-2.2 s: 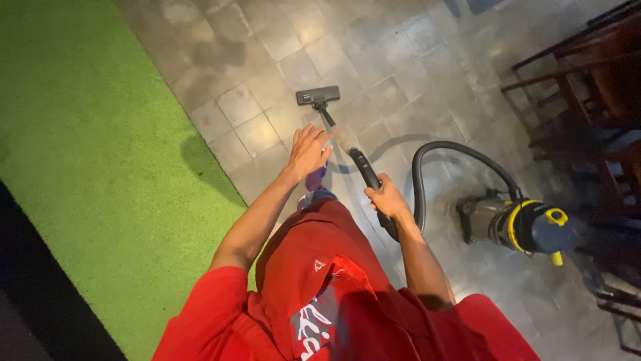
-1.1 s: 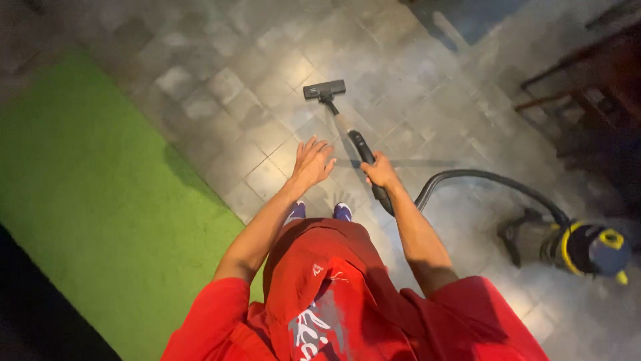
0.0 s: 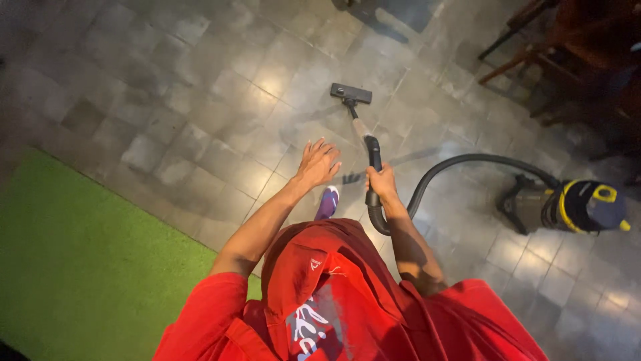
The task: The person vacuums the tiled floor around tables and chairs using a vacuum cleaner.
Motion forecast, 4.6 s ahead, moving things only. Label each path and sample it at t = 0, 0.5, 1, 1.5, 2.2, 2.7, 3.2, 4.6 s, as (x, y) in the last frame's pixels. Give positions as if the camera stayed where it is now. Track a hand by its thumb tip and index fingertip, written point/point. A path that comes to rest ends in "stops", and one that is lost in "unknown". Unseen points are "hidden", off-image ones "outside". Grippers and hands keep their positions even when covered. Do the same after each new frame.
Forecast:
vacuum wand with black handle, hose and floor nozzle: (369, 139) (388, 76) (404, 82) (407, 7) outside outside outside outside
left hand: (337, 165)/(337, 153) (350, 115)/(349, 102) (380, 90)/(383, 78) (390, 22)/(394, 11) outside outside (390, 7)/(397, 3) outside
right hand: (367, 169)/(371, 169) (385, 99)/(385, 104) (404, 113)/(403, 116) (399, 34)/(398, 40) (393, 3)/(395, 12) (398, 18)/(399, 28) (402, 18)/(404, 28) (412, 16)/(415, 26)

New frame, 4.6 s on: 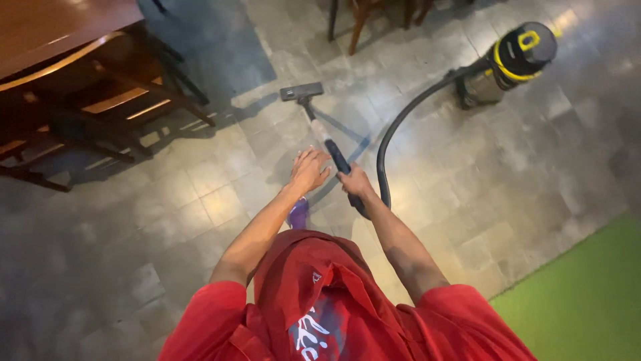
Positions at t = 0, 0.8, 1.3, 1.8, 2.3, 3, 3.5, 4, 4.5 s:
vacuum wand with black handle, hose and floor nozzle: (329, 142) (334, 140) (328, 117) (312, 32) (321, 6) outside outside outside outside
left hand: (329, 169)/(328, 157) (327, 134)/(330, 123) (322, 114)/(324, 104) (303, 55)/(301, 44) (313, 26)/(312, 17) outside outside outside outside
right hand: (338, 173)/(344, 171) (350, 175)/(358, 174) (342, 150)/(348, 150) (322, 59)/(328, 61) (337, 32)/(344, 34) outside outside outside outside

